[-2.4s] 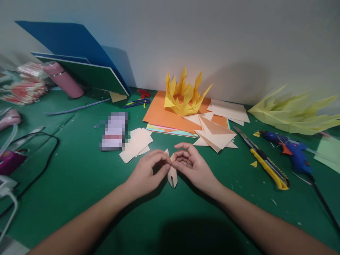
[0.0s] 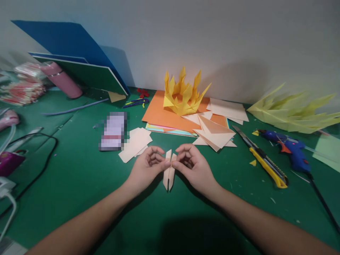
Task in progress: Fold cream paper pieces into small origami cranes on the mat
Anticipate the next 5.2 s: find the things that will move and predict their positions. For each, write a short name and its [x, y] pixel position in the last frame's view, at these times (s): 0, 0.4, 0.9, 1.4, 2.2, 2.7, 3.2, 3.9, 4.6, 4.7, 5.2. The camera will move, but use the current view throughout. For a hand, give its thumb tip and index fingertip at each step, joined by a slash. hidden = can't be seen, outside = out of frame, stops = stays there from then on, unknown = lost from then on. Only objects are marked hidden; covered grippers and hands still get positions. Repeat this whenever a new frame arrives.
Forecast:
small folded cream origami piece: [169, 169] [169, 170] [168, 167] [171, 168] [170, 172] [172, 165] [167, 162] [166, 168] [166, 163] [166, 163] [170, 159]
left hand: [173, 162]/[163, 155] [173, 162]/[159, 157] [176, 163]/[165, 156] [176, 168]/[167, 159] [177, 172]/[167, 161] [175, 165]/[161, 154] [173, 163]/[161, 152] [172, 167]/[157, 158] [172, 161]/[156, 148] [172, 161]/[156, 148] [172, 161]/[169, 166]
right hand: [173, 162]/[178, 153] [171, 163]/[174, 155] [174, 158]/[177, 158] [175, 156]/[183, 161] [168, 169]/[171, 169] [174, 159]/[176, 163] [173, 158]/[174, 163] [169, 164]/[173, 170] [167, 167]/[175, 180] [167, 167]/[177, 179] [168, 164]/[173, 170]

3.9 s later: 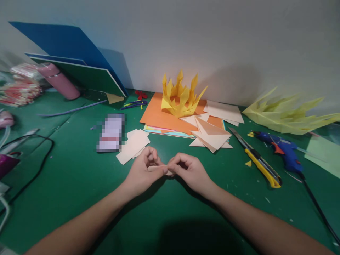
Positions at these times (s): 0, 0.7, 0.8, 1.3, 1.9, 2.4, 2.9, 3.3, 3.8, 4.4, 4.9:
small folded cream origami piece: [164, 169] [163, 164] [163, 165] [167, 160] [168, 162] [171, 161] [171, 165] [171, 165] [171, 168] [169, 167] [165, 160]
left hand: [169, 168]/[155, 160] [169, 162]/[154, 150] [169, 162]/[154, 150] [170, 163]/[167, 167] [173, 161]/[165, 166] [171, 160]/[165, 168] [170, 160]/[163, 168] [173, 162]/[166, 168] [174, 164]/[165, 169] [170, 169]/[170, 170] [169, 158]/[164, 159]
right hand: [167, 165]/[171, 171] [164, 169]/[173, 182] [164, 169]/[175, 181] [166, 165]/[170, 171] [171, 162]/[175, 157] [172, 164]/[174, 159] [170, 166]/[167, 162] [170, 165]/[168, 164] [169, 167]/[169, 166] [169, 168]/[170, 165] [168, 163]/[172, 158]

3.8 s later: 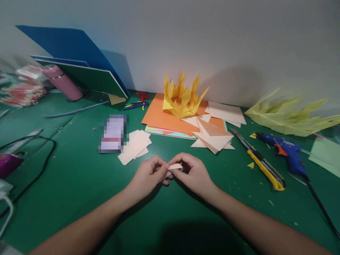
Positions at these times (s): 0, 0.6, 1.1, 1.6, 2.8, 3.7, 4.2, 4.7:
small folded cream origami piece: [172, 169] [171, 168] [167, 161] [167, 161] [164, 161] [160, 157] [160, 160] [161, 161]
left hand: [175, 164]/[166, 170] [172, 170]/[171, 171] [171, 159]/[165, 160] [171, 161]/[168, 160] [171, 160]/[166, 158] [166, 154]/[162, 158] [166, 154]/[163, 157] [166, 154]/[166, 154]
right hand: [170, 167]/[170, 167] [171, 169]/[172, 166] [169, 164]/[174, 159] [173, 166]/[171, 167] [175, 161]/[171, 163] [171, 177]/[162, 153] [171, 176]/[163, 151] [171, 175]/[162, 158]

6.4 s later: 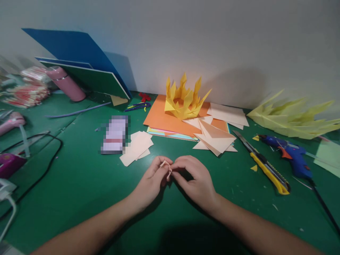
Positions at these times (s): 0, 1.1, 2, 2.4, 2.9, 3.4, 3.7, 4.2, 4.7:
left hand: [171, 163]/[172, 166] [169, 170]/[170, 172] [171, 163]/[170, 169] [168, 163]/[169, 170] [172, 163]/[167, 169] [173, 164]/[169, 171] [175, 164]/[171, 170] [175, 165]/[172, 169] [177, 166]/[174, 174]
right hand: [172, 170]/[170, 171] [172, 168]/[171, 172] [174, 166]/[173, 170] [172, 167]/[171, 170] [172, 169]/[168, 170] [172, 168]/[168, 168] [175, 167]/[170, 169] [177, 166]/[180, 171] [177, 164]/[180, 171]

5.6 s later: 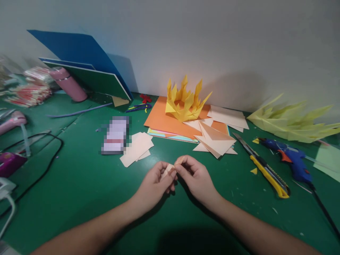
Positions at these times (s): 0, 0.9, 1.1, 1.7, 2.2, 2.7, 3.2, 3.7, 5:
left hand: [180, 169]/[173, 174] [174, 168]/[169, 170] [171, 168]/[168, 169] [174, 172]/[170, 178] [179, 169]/[173, 170] [176, 167]/[171, 170] [179, 167]/[172, 172] [175, 167]/[172, 169] [178, 169]/[173, 170]
right hand: [175, 164]/[178, 171] [174, 171]/[175, 161] [171, 175]/[170, 167] [177, 172]/[173, 173] [174, 170]/[180, 170] [177, 163]/[178, 171] [174, 168]/[177, 176] [173, 169]/[176, 176] [176, 167]/[174, 170]

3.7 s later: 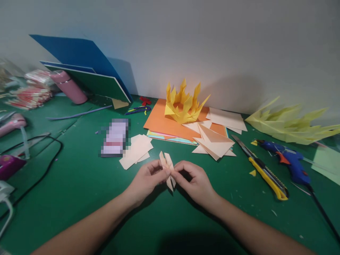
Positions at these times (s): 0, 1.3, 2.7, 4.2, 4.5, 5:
small folded cream origami piece: [168, 170] [170, 167] [168, 174] [172, 177] stops
left hand: [175, 169]/[171, 172] [177, 172]/[172, 173] [163, 168]/[165, 173] [167, 178]/[167, 177] [165, 175]/[166, 178] [165, 176]/[167, 180]

